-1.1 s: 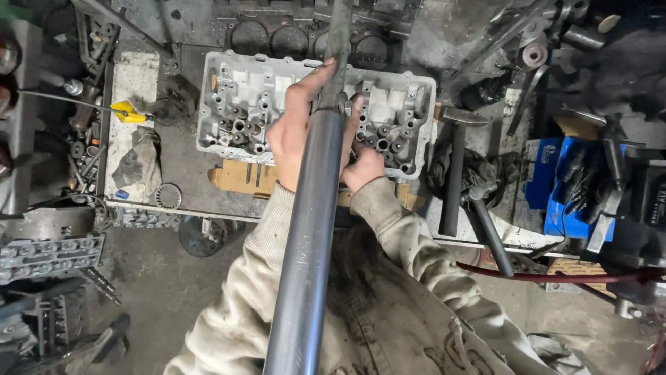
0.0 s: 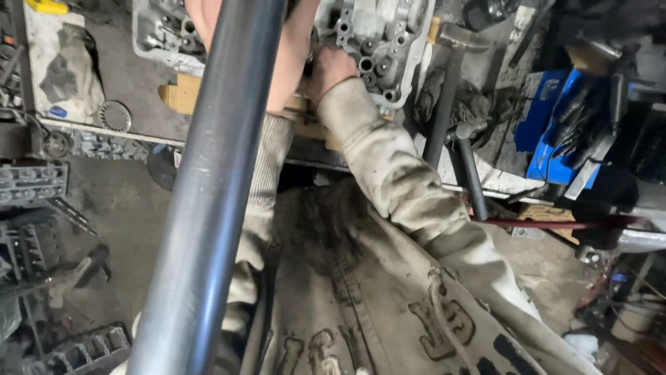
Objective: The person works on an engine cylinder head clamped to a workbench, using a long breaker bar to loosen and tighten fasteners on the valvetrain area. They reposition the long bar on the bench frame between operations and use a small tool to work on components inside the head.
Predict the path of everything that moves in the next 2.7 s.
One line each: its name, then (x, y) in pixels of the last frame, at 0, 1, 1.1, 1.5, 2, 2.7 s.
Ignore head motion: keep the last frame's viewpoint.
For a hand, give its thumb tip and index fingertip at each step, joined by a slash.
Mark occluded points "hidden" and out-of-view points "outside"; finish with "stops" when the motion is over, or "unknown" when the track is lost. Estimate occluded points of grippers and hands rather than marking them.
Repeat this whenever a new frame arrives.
long steel lever bar: (216, 161) (124, 67) (188, 75) (174, 81) outside outside
thin metal pick rod: hidden (372, 168) (382, 187) (380, 27) (334, 37) (329, 32)
left hand: outside (172, 14)/outside (186, 101)/(176, 18) (184, 258)/(146, 157) (216, 102)/outside (203, 86)/(178, 14)
right hand: (300, 81)/(312, 61) (367, 115)/(340, 134) (382, 165)/(364, 184) (344, 58)/(333, 52) (301, 66)/(290, 59) (296, 63)/(285, 55)

